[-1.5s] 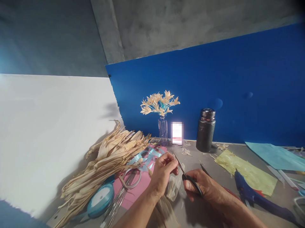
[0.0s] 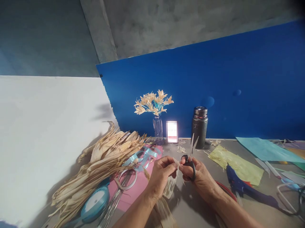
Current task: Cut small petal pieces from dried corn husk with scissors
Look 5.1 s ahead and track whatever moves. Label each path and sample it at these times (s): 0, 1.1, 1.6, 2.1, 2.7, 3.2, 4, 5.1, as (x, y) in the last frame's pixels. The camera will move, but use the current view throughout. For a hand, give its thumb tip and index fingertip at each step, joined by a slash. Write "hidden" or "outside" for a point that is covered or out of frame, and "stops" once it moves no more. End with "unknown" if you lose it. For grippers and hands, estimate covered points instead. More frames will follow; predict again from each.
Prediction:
black-handled scissors: (191, 158) (191, 158) (188, 163) (185, 162) (185, 162) (191, 158) (213, 143) (174, 165)
small corn husk petal: (177, 164) (179, 167) (179, 165) (178, 166) (178, 164) (177, 164) (178, 148) hidden
left hand: (179, 164)/(178, 169) (181, 166)/(183, 170) (177, 167)/(177, 171) (170, 166)/(174, 169) (177, 166)/(177, 173) (173, 165)/(173, 171) (176, 148)/(177, 153) (184, 167)/(185, 162)
right hand: (180, 166)/(182, 164) (182, 167)/(184, 166) (181, 166)/(183, 165) (184, 167)/(186, 168) (183, 168)/(183, 168) (183, 166)/(184, 164) (204, 143)/(204, 148) (184, 177)/(181, 180)

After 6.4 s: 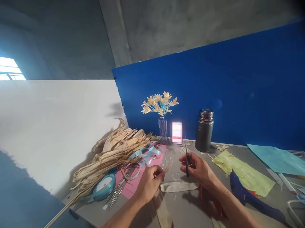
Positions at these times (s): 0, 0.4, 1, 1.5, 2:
black-handled scissors: (187, 160) (188, 155) (193, 155) (187, 158) (172, 163)
narrow corn husk strip: (166, 169) (179, 165) (178, 168) (178, 166) (170, 159)
left hand: (165, 174)/(164, 178) (184, 166)/(179, 170) (173, 170)/(171, 171) (177, 171)/(179, 176) (173, 161)/(178, 160)
right hand: (180, 166)/(181, 162) (181, 165)/(182, 161) (183, 163)/(185, 162) (183, 166)/(183, 164) (178, 173)/(175, 172)

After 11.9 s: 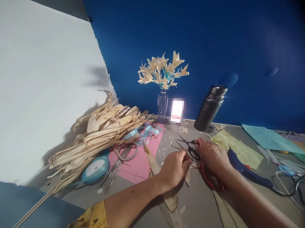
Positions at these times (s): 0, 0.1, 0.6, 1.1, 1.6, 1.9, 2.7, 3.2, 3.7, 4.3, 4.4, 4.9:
black-handled scissors: (190, 147) (192, 140) (213, 136) (205, 136) (200, 141) (190, 148) (200, 144) (195, 149) (206, 139) (205, 146) (196, 151) (207, 137)
narrow corn husk strip: (188, 177) (188, 169) (181, 159) (179, 153) (179, 146) (183, 155) (180, 147) (184, 157) (184, 158) (183, 158) stops
left hand: (190, 162)/(188, 165) (188, 156)/(186, 159) (184, 148)/(182, 147) (180, 142)/(175, 140) (177, 141)/(175, 140) (179, 154)/(183, 156) (184, 146)/(182, 151) (189, 159)/(183, 158) (182, 158)/(182, 161) (182, 156)/(180, 161) (183, 156)/(181, 161) (180, 155)/(178, 159)
right hand: (198, 146)/(198, 147) (198, 142)/(198, 144) (196, 143)/(199, 149) (197, 144)/(193, 146) (187, 148)/(189, 146) (189, 153)/(191, 152) (187, 150)/(189, 148) (187, 158)/(187, 154) (191, 148)/(191, 145) (192, 150)/(192, 147) (188, 154)/(188, 152) (195, 146)/(196, 145)

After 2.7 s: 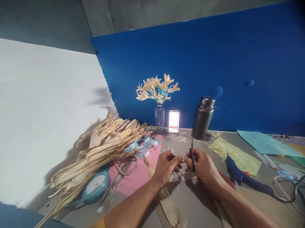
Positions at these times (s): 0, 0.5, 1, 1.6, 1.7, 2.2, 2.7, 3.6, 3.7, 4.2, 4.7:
black-handled scissors: (192, 152) (188, 157) (196, 147) (197, 154) (189, 159) (197, 146) (186, 160) (205, 156) (198, 151) (198, 157) (200, 155)
narrow corn husk strip: (178, 156) (183, 167) (183, 168) (181, 168) (182, 168) (181, 166) (183, 173) (180, 162) (180, 160) (185, 174) (184, 171)
left hand: (181, 156)/(180, 160) (187, 169)/(181, 168) (180, 168)/(180, 170) (180, 166)/(179, 171) (181, 166)/(179, 171) (178, 165)/(176, 169) (180, 171)/(181, 173) (179, 160)/(178, 166) (179, 159)/(178, 166) (183, 169)/(181, 177) (183, 166)/(179, 173)
right hand: (185, 159)/(187, 157) (185, 167)/(185, 164) (187, 157)/(188, 154) (190, 159)/(190, 156) (186, 164)/(186, 161) (192, 155)/(193, 154) (187, 166)/(188, 165) (198, 157)/(200, 156) (195, 160)/(198, 158) (193, 160)/(192, 156) (191, 157)/(192, 155)

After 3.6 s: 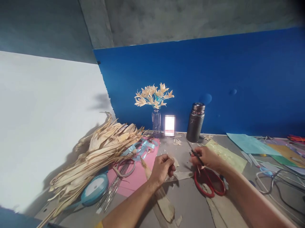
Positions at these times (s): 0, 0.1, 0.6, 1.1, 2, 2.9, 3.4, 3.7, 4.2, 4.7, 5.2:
black-handled scissors: (195, 155) (190, 150) (188, 155) (190, 153) (183, 156) (186, 154) (187, 152) (180, 166) stops
narrow corn husk strip: (175, 162) (175, 161) (180, 173) (179, 171) (174, 161) (167, 155) (170, 150) (167, 148) (169, 149) (170, 150) (166, 153)
left hand: (174, 160)/(173, 166) (174, 159)/(173, 166) (178, 169)/(176, 175) (178, 166)/(174, 172) (175, 163)/(174, 166) (165, 149)/(167, 156) (167, 154)/(165, 157) (166, 151)/(165, 154) (165, 150)/(166, 153) (167, 150)/(169, 153) (158, 142)/(164, 152)
right hand: (192, 157)/(193, 156) (189, 160)/(191, 158) (186, 160)/(185, 157) (185, 157)/(186, 155) (180, 163)/(182, 162) (184, 161)/(186, 159) (180, 156)/(185, 156) (175, 171)/(183, 174) (174, 170)/(182, 179) stops

